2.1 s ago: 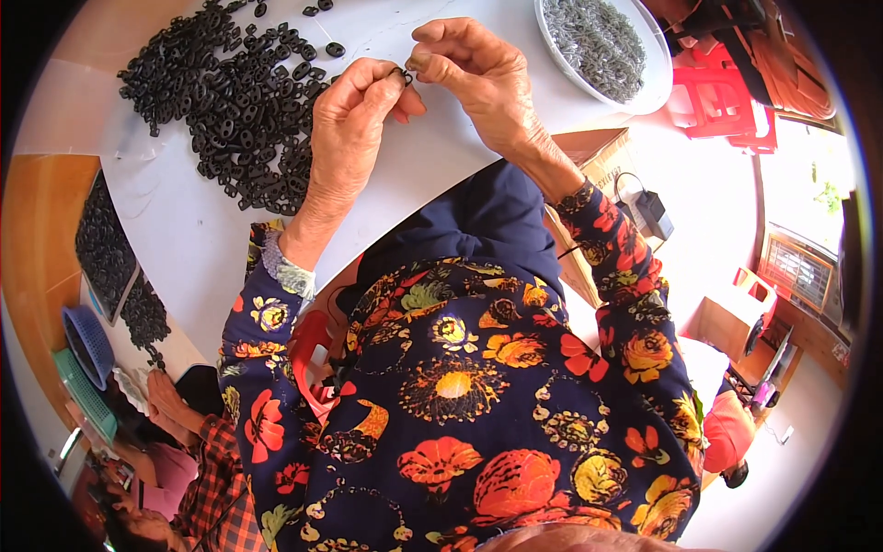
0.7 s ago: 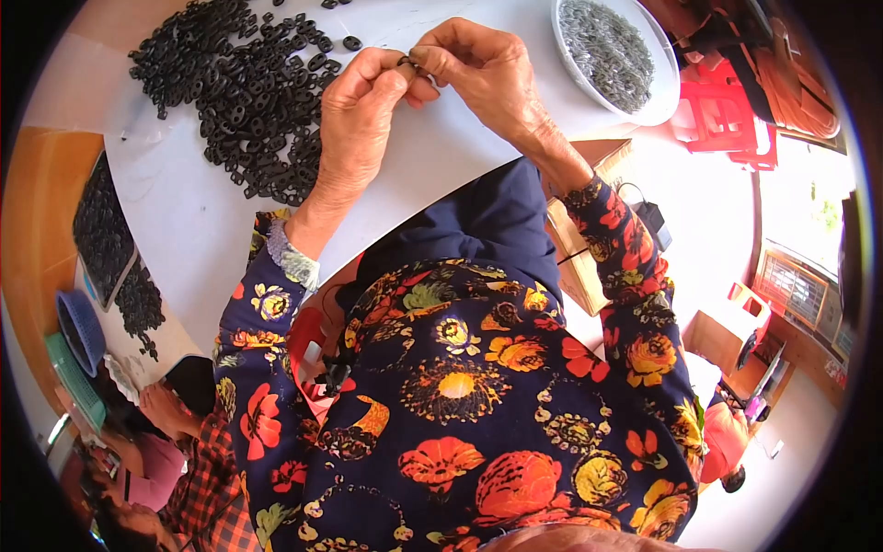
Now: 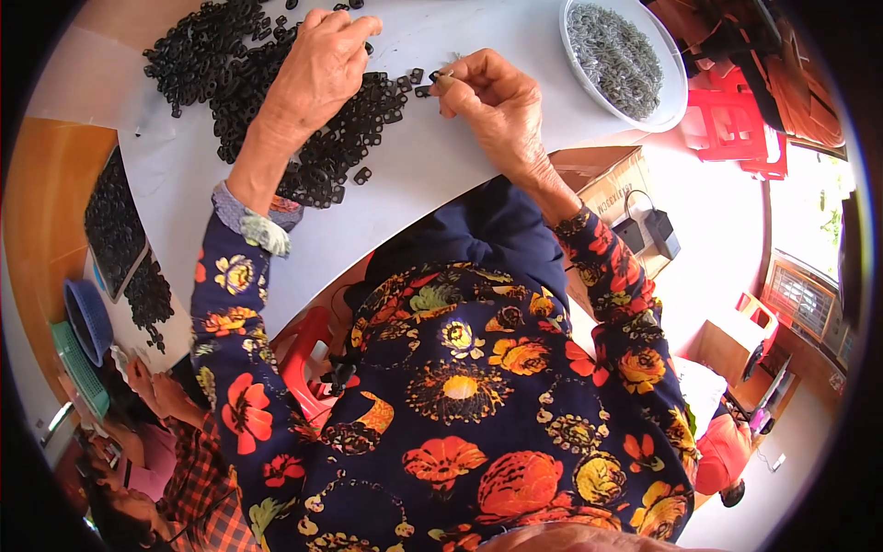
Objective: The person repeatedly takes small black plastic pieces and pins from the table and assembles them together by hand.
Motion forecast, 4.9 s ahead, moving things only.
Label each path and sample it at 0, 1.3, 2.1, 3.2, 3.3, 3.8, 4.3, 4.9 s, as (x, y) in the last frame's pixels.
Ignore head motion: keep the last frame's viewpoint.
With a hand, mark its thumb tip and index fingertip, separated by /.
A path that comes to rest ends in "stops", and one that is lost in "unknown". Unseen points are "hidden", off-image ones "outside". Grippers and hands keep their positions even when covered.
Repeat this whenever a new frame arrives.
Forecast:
black oval plastic piece: (367, 48) (419, 59) (433, 63) (426, 76) (429, 76) (427, 82) stops
left hand: (358, 42)/(375, 23) (407, 50)/(419, 41) (437, 54)/(444, 33) (417, 70)/(413, 96) (423, 70)/(417, 97) (420, 66)/(419, 90) (419, 74)/(417, 99) (417, 69)/(414, 101)
right hand: (445, 80)/(444, 82) (439, 78)/(432, 65) (439, 80)/(442, 54) (417, 100)/(427, 69) (417, 102)/(427, 67) (416, 103)/(431, 76) (423, 105)/(436, 85) (419, 102)/(431, 84)

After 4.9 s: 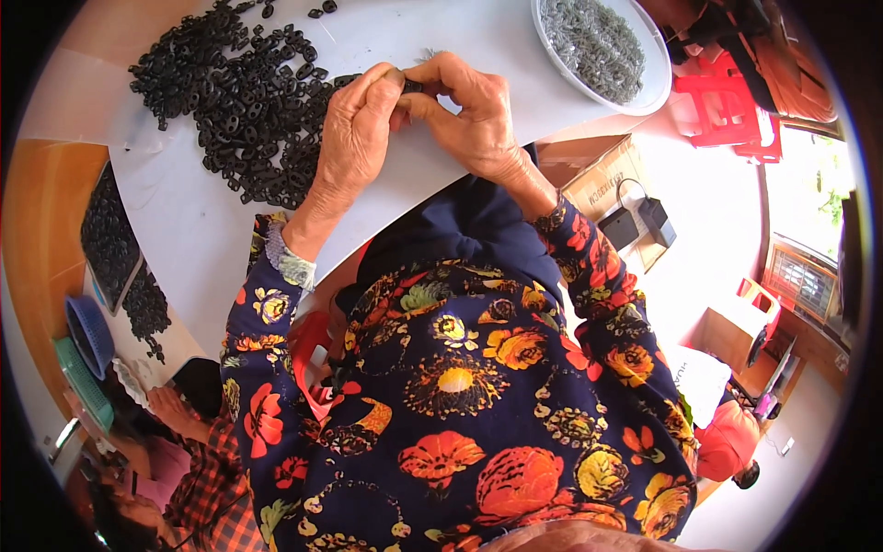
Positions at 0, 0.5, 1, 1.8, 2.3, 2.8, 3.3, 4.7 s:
black oval plastic piece: (330, 7) (330, 7) (341, 6) (366, 54) stops
small black plastic buckle frame: (315, 14) (315, 14) (315, 14) (321, 16) (352, 43) (396, 85) (399, 89) (428, 115)
left hand: (398, 68)/(397, 100) (380, 104)/(394, 144) (425, 102)/(429, 143) (428, 104)/(432, 138) (432, 102)/(433, 134) (386, 80)/(397, 88) (391, 86)/(404, 100) (421, 118)/(430, 133)
right hand: (402, 101)/(413, 82) outside (352, 4)/outside (345, 13)/(341, 12) (334, 25)/(333, 20) (381, 66)/(378, 65) (401, 75)/(399, 73) (401, 54)/(399, 51)

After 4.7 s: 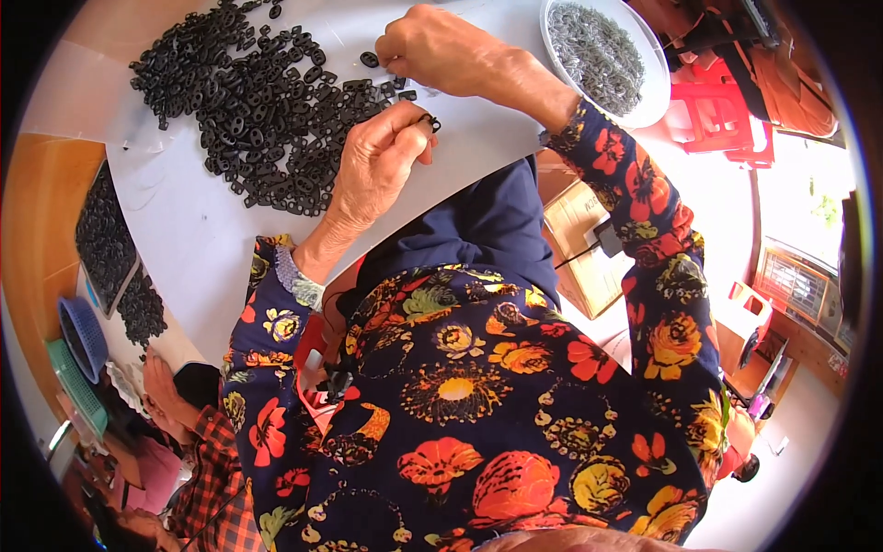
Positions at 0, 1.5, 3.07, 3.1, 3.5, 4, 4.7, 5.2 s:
black oval plastic piece: (370, 59) (370, 59) (370, 59) (370, 59) (370, 59) (370, 59) (363, 58) (401, 71)
small black plastic buckle frame: (430, 123) (419, 113) (416, 108) (416, 108) (415, 106) (413, 106) (416, 87) (419, 88)
small metal pin: hidden (427, 109) (416, 102) (416, 101) (417, 101) (413, 101) (422, 86) (423, 83)
left hand: (422, 126)/(430, 140) (409, 113)/(415, 131) (416, 116)/(417, 127) (417, 116)/(418, 127) (414, 109)/(420, 121) (416, 111)/(423, 121) (357, 61)/(360, 47) (391, 61)/(401, 68)
right hand: (401, 59)/(399, 57) (433, 95)/(426, 93) (428, 96)/(418, 100) (426, 95)/(419, 100) (424, 85)/(418, 95) (414, 93)/(417, 101) (424, 99)/(416, 92) (427, 90)/(424, 79)

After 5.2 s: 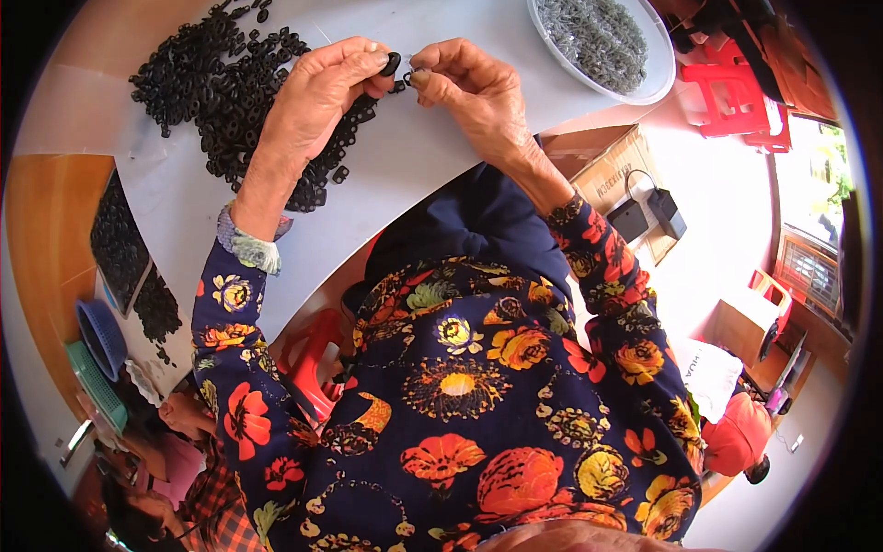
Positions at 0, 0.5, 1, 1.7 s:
black oval plastic piece: (390, 63) (402, 63) (411, 67) (410, 77)
left hand: (379, 54)/(392, 60) (395, 50)/(403, 61) (400, 61)/(401, 89) (400, 77)/(396, 99)

